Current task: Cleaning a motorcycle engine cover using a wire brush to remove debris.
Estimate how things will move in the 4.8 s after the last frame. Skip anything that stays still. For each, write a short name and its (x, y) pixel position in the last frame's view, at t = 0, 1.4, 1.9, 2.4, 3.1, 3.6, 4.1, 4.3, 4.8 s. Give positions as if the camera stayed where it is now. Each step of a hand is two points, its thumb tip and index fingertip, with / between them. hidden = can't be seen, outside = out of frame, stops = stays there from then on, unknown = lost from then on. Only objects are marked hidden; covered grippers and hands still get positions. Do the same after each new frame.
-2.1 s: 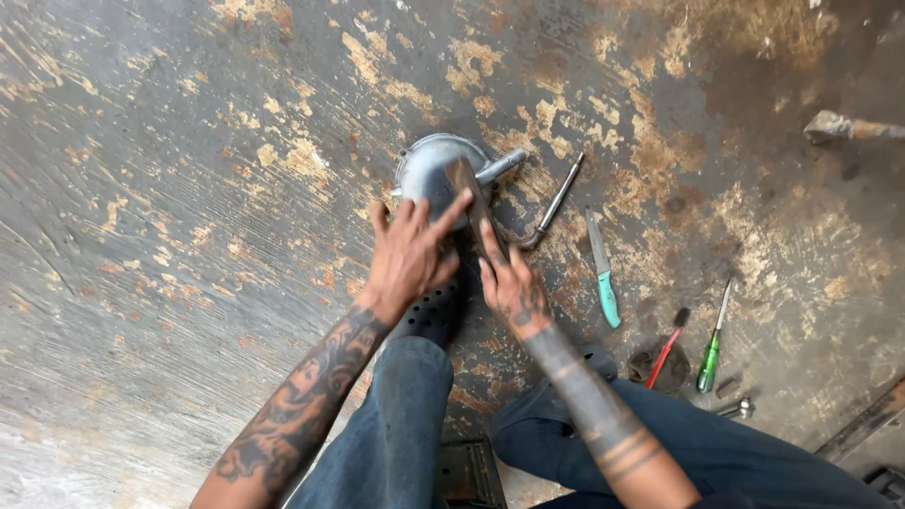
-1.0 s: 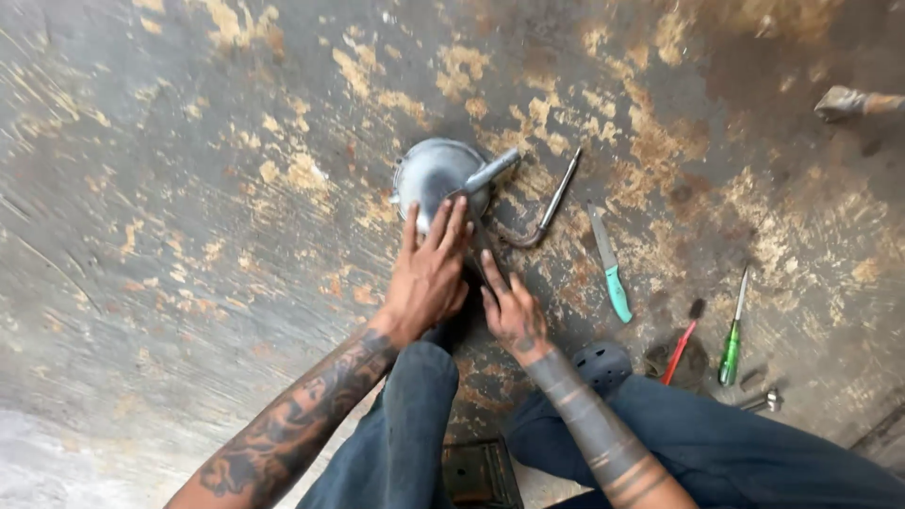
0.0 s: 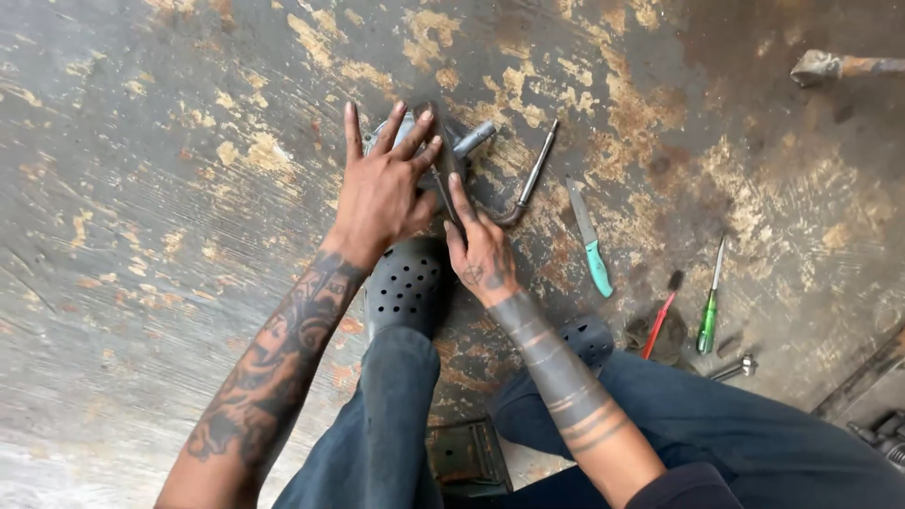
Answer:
wooden-handled wire brush: (444, 170) (433, 198) (422, 175) (453, 212) (431, 191) (435, 213) (423, 172) (443, 206) (571, 91)
left hand: (422, 195)/(434, 141) (406, 244)/(414, 182) (411, 226)/(409, 163) (424, 257)/(438, 191) (408, 246)/(415, 177) (404, 265)/(415, 203) (399, 222)/(406, 159) (407, 246)/(422, 182) (382, 143)/(391, 112)
right hand: (447, 226)/(450, 178) (456, 240)/(441, 206) (448, 231)/(435, 191) (467, 252)/(458, 216) (448, 241)/(436, 202) (452, 257)/(440, 224) (440, 224)/(430, 185) (450, 246)/(443, 208) (559, 142)/(581, 92)

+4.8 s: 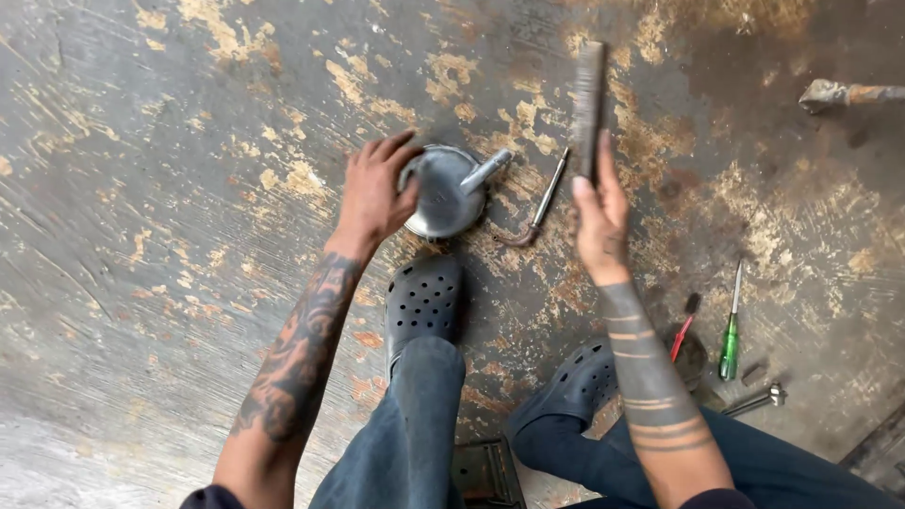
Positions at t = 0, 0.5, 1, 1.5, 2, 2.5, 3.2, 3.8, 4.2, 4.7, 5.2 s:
round silver engine cover: (443, 191) (480, 162) (819, 240) hidden hidden hidden hidden hidden hidden hidden hidden
wooden-handled wire brush: (590, 127) (638, 197) (665, 201) outside hidden hidden hidden hidden hidden hidden hidden
left hand: (417, 181)/(425, 153) (503, 159)/(507, 131) (488, 75)/(468, 65) (790, 354)/(716, 291) unknown
right hand: (580, 174)/(601, 127) (628, 222)/(651, 189) (649, 230)/(680, 197) outside unknown

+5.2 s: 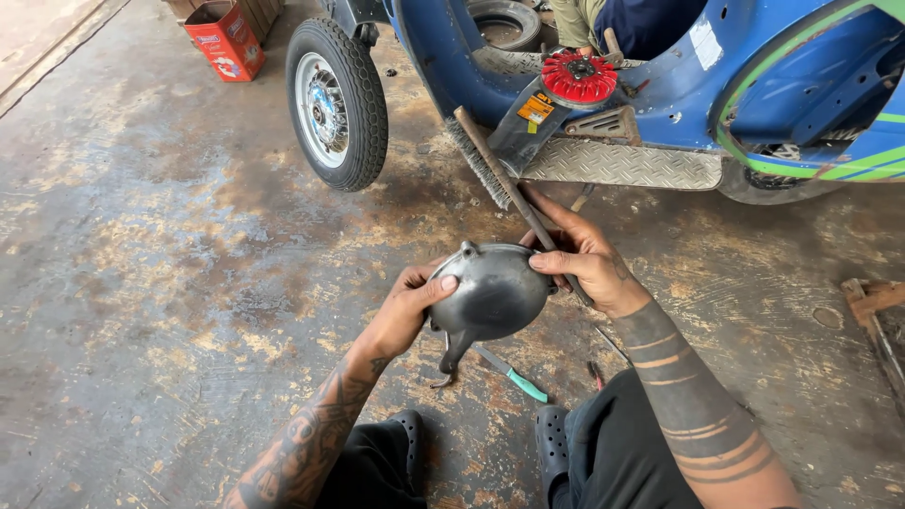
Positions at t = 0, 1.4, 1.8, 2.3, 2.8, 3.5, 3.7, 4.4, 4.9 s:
round silver engine cover: (489, 291) (439, 248) (439, 251) (433, 258) (428, 257) (416, 253) (416, 258) (414, 259) (404, 255)
wooden-handled wire brush: (512, 195) (505, 216) (482, 249) (460, 259) (445, 272) (450, 253) (465, 237) (472, 247) (470, 251)
left hand: (465, 275)/(473, 297) (366, 234)/(414, 227) (370, 231)/(422, 227) (367, 237)/(418, 232) (359, 241)/(410, 234) (346, 236)/(398, 229) (344, 241)/(396, 231) (343, 246)/(391, 237) (331, 244)/(377, 234)
right hand: (533, 260)/(530, 191) (519, 238)/(515, 195) (495, 266)/(483, 225) (471, 280)/(459, 238) (460, 291)/(446, 251) (465, 276)/(456, 234) (480, 263)/(471, 223) (486, 272)/(479, 232) (486, 272)/(481, 232)

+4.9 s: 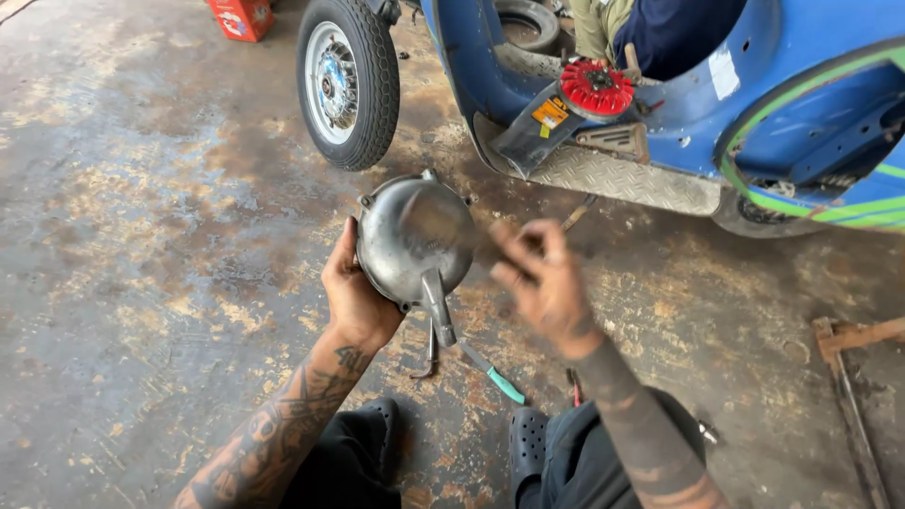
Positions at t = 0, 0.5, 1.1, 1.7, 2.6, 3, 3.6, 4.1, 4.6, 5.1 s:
round silver engine cover: (416, 240) (446, 268) (472, 304) (463, 299) (443, 247) (436, 246) (459, 247) (452, 254) (450, 264) (460, 275)
wooden-handled wire brush: (481, 245) (692, 184) (682, 181) (655, 190) (632, 202) (566, 226) (508, 236) (497, 256) (595, 211) (654, 215)
left hand: (344, 221)/(390, 216) (360, 239)/(419, 237) (377, 274)/(429, 271) (367, 264)/(431, 263) (343, 223)/(416, 222) (353, 227)/(415, 224) (422, 252)/(449, 254) (435, 278)/(432, 244) (390, 242)/(433, 234) (390, 255)/(426, 248)
right hand: (495, 268)/(494, 227) (697, 196)/(691, 178) (688, 198)/(676, 187) (659, 204)/(662, 166) (636, 228)/(639, 191) (578, 254)/(571, 209) (503, 261)/(516, 213) (492, 279)/(497, 233) (587, 211)/(602, 179) (672, 204)/(662, 199)

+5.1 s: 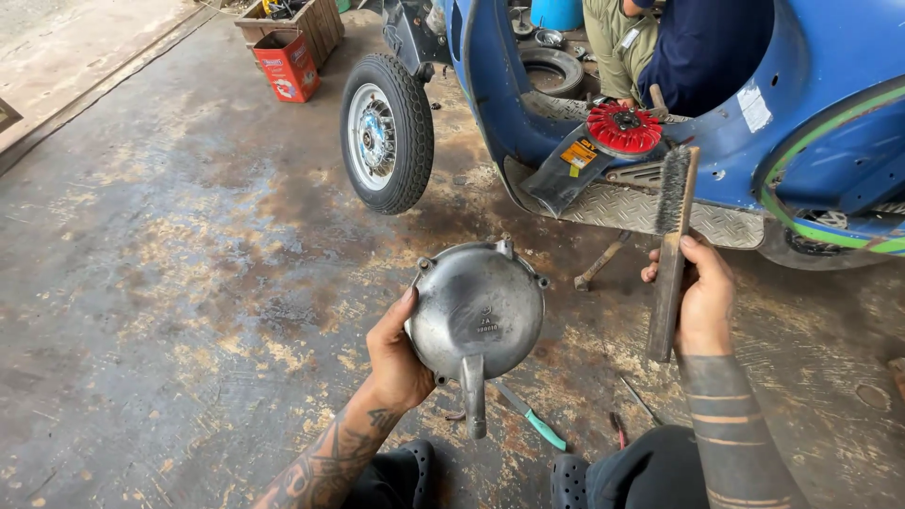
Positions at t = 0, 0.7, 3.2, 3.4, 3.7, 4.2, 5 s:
round silver engine cover: (477, 311) (474, 320) (385, 397) (395, 397) (400, 394) (394, 369) (397, 364)
wooden-handled wire brush: (672, 252) (650, 259) hidden (613, 304) (521, 339) (423, 381) (411, 384)
left hand: (409, 291)/(444, 284) (396, 283)/(440, 286) (386, 366)/(388, 383) (393, 369)/(393, 370) (397, 369)/(393, 367) (384, 383)/(380, 362) (396, 372)/(387, 354)
right hand: (689, 241)/(679, 235) (663, 250)/(656, 237) unknown

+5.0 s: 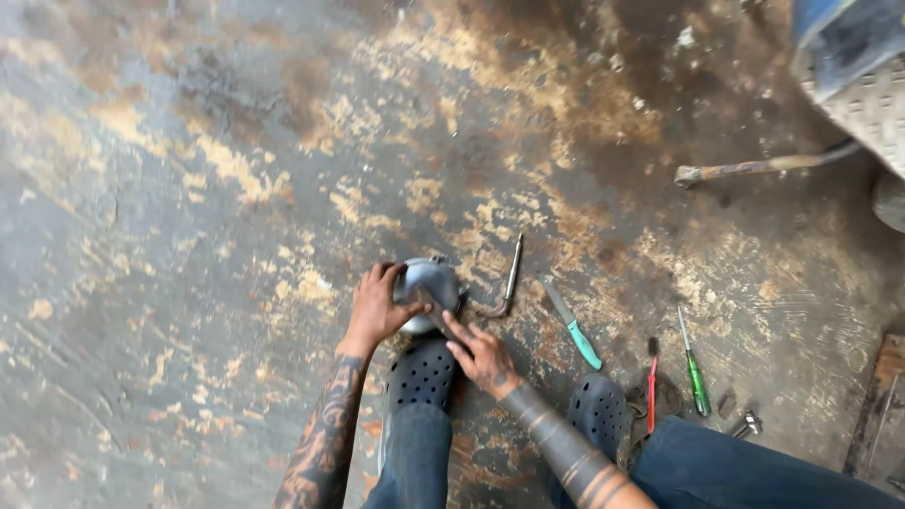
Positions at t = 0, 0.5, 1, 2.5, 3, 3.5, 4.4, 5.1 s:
round silver engine cover: (426, 294) (431, 304) (432, 314) (417, 290) (425, 289) (410, 288) (409, 285) (413, 301)
wooden-handled wire brush: (445, 325) (460, 325) (453, 321) (443, 318) (448, 315) (436, 320) (438, 325) (429, 269)
left hand: (427, 311)/(405, 269) (446, 308)/(393, 248) (438, 306)/(389, 252) (426, 306)/(389, 261) (430, 300)/(397, 256) (420, 301)/(382, 256) (421, 311)/(392, 261) (399, 250)/(356, 217)
right hand: (453, 345)/(444, 317) (462, 341)/(456, 311) (457, 338)/(453, 307) (447, 338)/(445, 306) (446, 338)/(441, 305) (434, 339)/(430, 307) (442, 348)/(439, 314) (429, 289)/(431, 254)

